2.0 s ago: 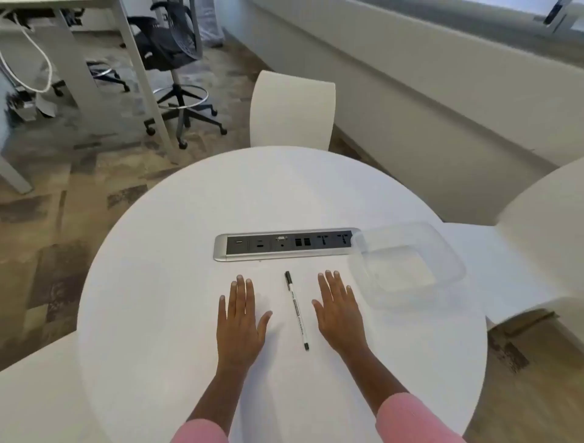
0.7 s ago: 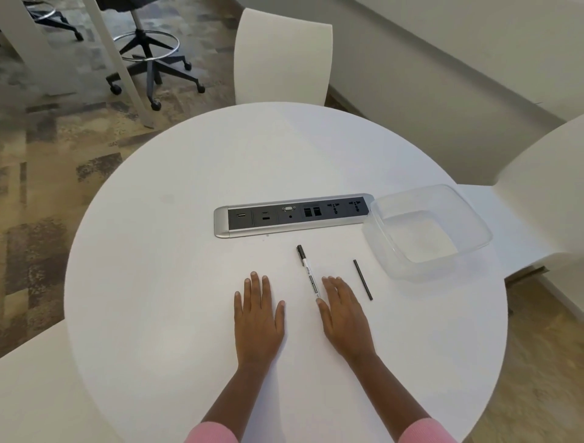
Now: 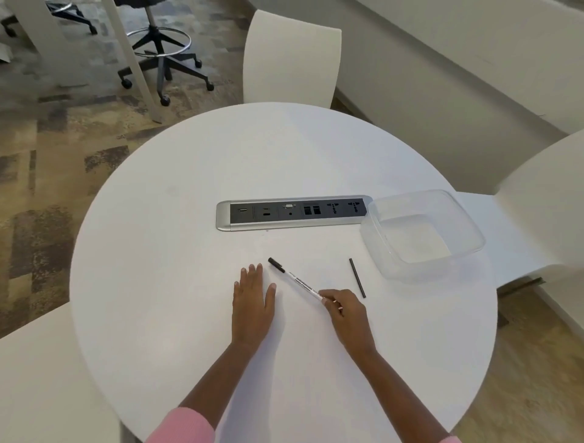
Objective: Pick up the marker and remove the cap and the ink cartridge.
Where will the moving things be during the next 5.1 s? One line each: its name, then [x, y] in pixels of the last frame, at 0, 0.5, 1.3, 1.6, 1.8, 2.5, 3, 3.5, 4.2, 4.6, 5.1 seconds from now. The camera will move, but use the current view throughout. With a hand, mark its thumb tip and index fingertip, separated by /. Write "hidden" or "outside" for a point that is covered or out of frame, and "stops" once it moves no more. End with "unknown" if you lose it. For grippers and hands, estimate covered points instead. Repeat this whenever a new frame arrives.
white marker with black cap: [305, 285] [300, 293] [304, 280] [300, 277] [297, 273] [292, 268] [294, 277] [296, 267] [301, 275] stops
short black end plug: hidden hidden hidden hidden hidden [362, 269] hidden hidden hidden [372, 284] hidden
left hand: [270, 284]/[257, 262] [275, 280]/[277, 277] [300, 276]/[304, 273] [299, 271]/[302, 270] [293, 265]/[298, 266] [289, 262]/[294, 263] [297, 270]/[303, 272] [298, 260]/[304, 260] [300, 266]/[306, 270] stops
right hand: [328, 300]/[320, 294] [338, 293]/[336, 285] [358, 277]/[353, 269] [361, 276]/[357, 268] [358, 275]/[360, 279] [353, 275]/[349, 265] [361, 281]/[359, 292] [360, 270]/[357, 281] [360, 282]/[375, 300] [360, 290]/[357, 287] [364, 287]/[367, 307]

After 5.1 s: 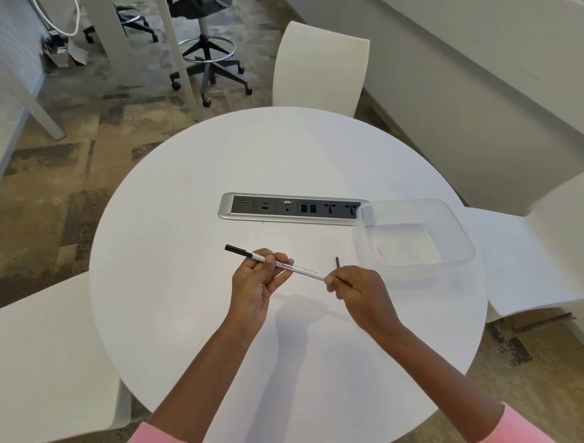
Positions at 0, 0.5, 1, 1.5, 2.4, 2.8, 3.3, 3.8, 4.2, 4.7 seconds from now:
short black end plug: hidden hidden hidden hidden hidden [328, 270] [330, 273] [333, 277] [335, 279] hidden
right hand: [328, 278]/[326, 295] [328, 278]/[325, 281] [333, 276]/[333, 281] [329, 268]/[320, 285] [324, 272]/[328, 288] [332, 255]/[322, 266] [330, 272]/[326, 282] [338, 252]/[325, 289] [334, 286]/[332, 277] [335, 276]/[331, 294]

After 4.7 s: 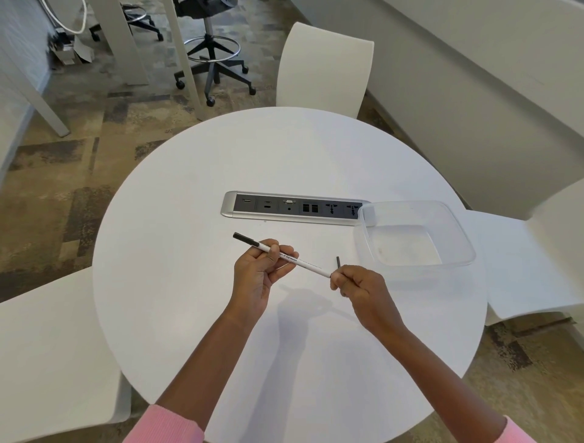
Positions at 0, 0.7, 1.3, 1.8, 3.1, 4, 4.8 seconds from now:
white marker with black cap: [285, 257] [281, 254] [275, 245] [277, 246] [274, 247] [272, 240] [272, 235]
short black end plug: hidden hidden hidden [321, 274] [317, 271] hidden [320, 254]
left hand: [276, 245]/[280, 245] [273, 243]/[277, 241] [307, 256]/[311, 256] [309, 260]/[311, 261] [302, 255]/[307, 259] [305, 244]/[309, 245] [306, 242]/[309, 244]
right hand: [336, 274]/[332, 292] [327, 272]/[328, 275] [319, 266]/[318, 276] [320, 269]/[315, 274] [327, 261]/[320, 285] [324, 254]/[323, 260] [318, 262]/[325, 268]

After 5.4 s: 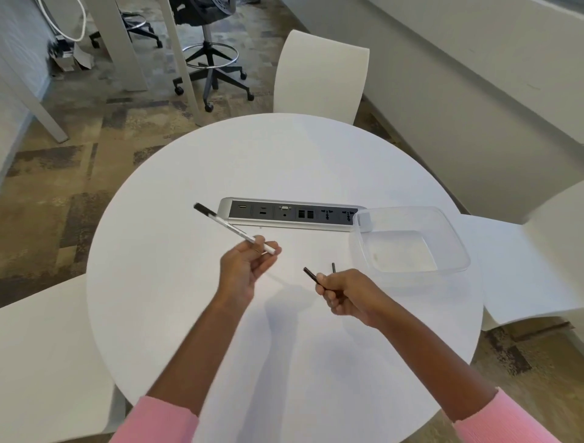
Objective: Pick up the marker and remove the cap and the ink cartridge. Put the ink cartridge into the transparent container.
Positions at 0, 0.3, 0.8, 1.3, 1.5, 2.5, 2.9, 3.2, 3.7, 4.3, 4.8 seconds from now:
white marker with black cap: [235, 229] [240, 233] [247, 251] [252, 261] [253, 263] [319, 275] [325, 264] [318, 263] [310, 272] [310, 274] [322, 250]
short black end plug: [313, 277] [327, 271] [325, 276] stops
left hand: [264, 240]/[267, 241] [266, 243]/[269, 245] [272, 257]/[275, 260] [275, 267]/[279, 270] [275, 269]/[279, 272] [298, 292]/[303, 304] [263, 281]/[265, 277] [261, 283]/[253, 260] [260, 293]/[254, 271] stops
right hand: [314, 276]/[320, 290] [328, 274]/[323, 288] [327, 281]/[328, 287] [325, 278]/[331, 273] [324, 279]/[332, 271] [300, 280]/[296, 285] [310, 265]/[307, 268] [309, 266]/[305, 268] [304, 274]/[302, 276] [301, 276]/[301, 276] [310, 252]/[306, 256]

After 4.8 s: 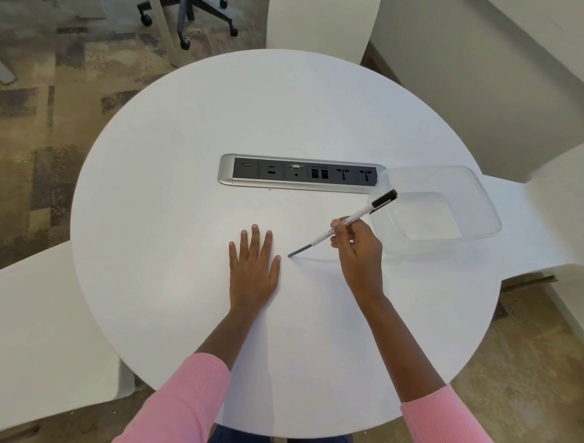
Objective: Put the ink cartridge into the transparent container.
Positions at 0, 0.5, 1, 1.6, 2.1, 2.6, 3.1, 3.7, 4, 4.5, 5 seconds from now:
white marker with black cap: [354, 217] [341, 208] [333, 245] [338, 249] [338, 249] [338, 249] [338, 249] [338, 249] [338, 249] [338, 249] [334, 246]
blue ink cartridge: [300, 250] [302, 261] [302, 261] [302, 261] [300, 259] [350, 223] [422, 200] [417, 216] stops
left hand: [274, 259]/[266, 234] [274, 259]/[266, 234] [274, 257]/[266, 232] [274, 257]/[265, 231] [273, 258]/[266, 234] [276, 258]/[266, 239] [305, 247]/[292, 233] [324, 241]/[304, 235] [322, 246]/[303, 234] [308, 256]/[297, 240] [293, 260]/[288, 237]
right hand: [339, 220]/[333, 224] [332, 222]/[335, 224] [332, 254]/[338, 252] [316, 255]/[316, 248] [314, 258]/[310, 260] [358, 227]/[359, 226] [431, 201]/[429, 203] [425, 216]/[422, 216] [434, 187]/[433, 186] [352, 238]/[353, 237] [340, 258]/[335, 254]

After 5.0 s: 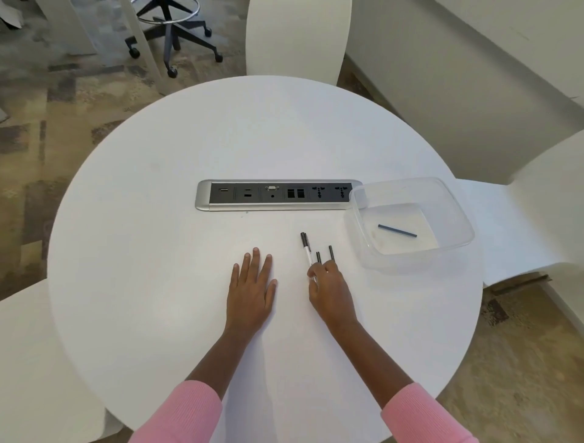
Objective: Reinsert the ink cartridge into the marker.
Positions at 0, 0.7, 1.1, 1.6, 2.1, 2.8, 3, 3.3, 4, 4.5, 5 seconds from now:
white marker with black cap: [311, 265] [272, 266] [261, 267] [261, 271] [267, 272] [273, 271] [273, 268] [271, 265] [263, 256] [257, 259] [259, 263]
short black end plug: [319, 259] [319, 259] [319, 259] [319, 259] hidden hidden hidden hidden [318, 263] [316, 255] [306, 256]
black ink cartridge: [332, 256] [332, 256] [332, 256] [337, 267] [332, 249] [331, 247] [318, 245] hidden hidden hidden hidden
left hand: [271, 282]/[266, 258] [266, 262]/[280, 260] [261, 264]/[266, 263] [262, 268]/[265, 268] [268, 269]/[270, 269] [275, 268]/[277, 268] [273, 266]/[277, 266] [270, 260]/[275, 260] [263, 255]/[266, 255] [258, 256]/[258, 258] [262, 259]/[262, 261]
right hand: [317, 277]/[313, 272] [284, 269]/[278, 266] [330, 269]/[324, 265] [344, 278]/[342, 269] [319, 255]/[313, 252] [314, 255]/[309, 251] [311, 257]/[330, 220] [326, 265]/[299, 232] [315, 274]/[324, 266] [325, 266]/[324, 264] [319, 262]/[314, 259]

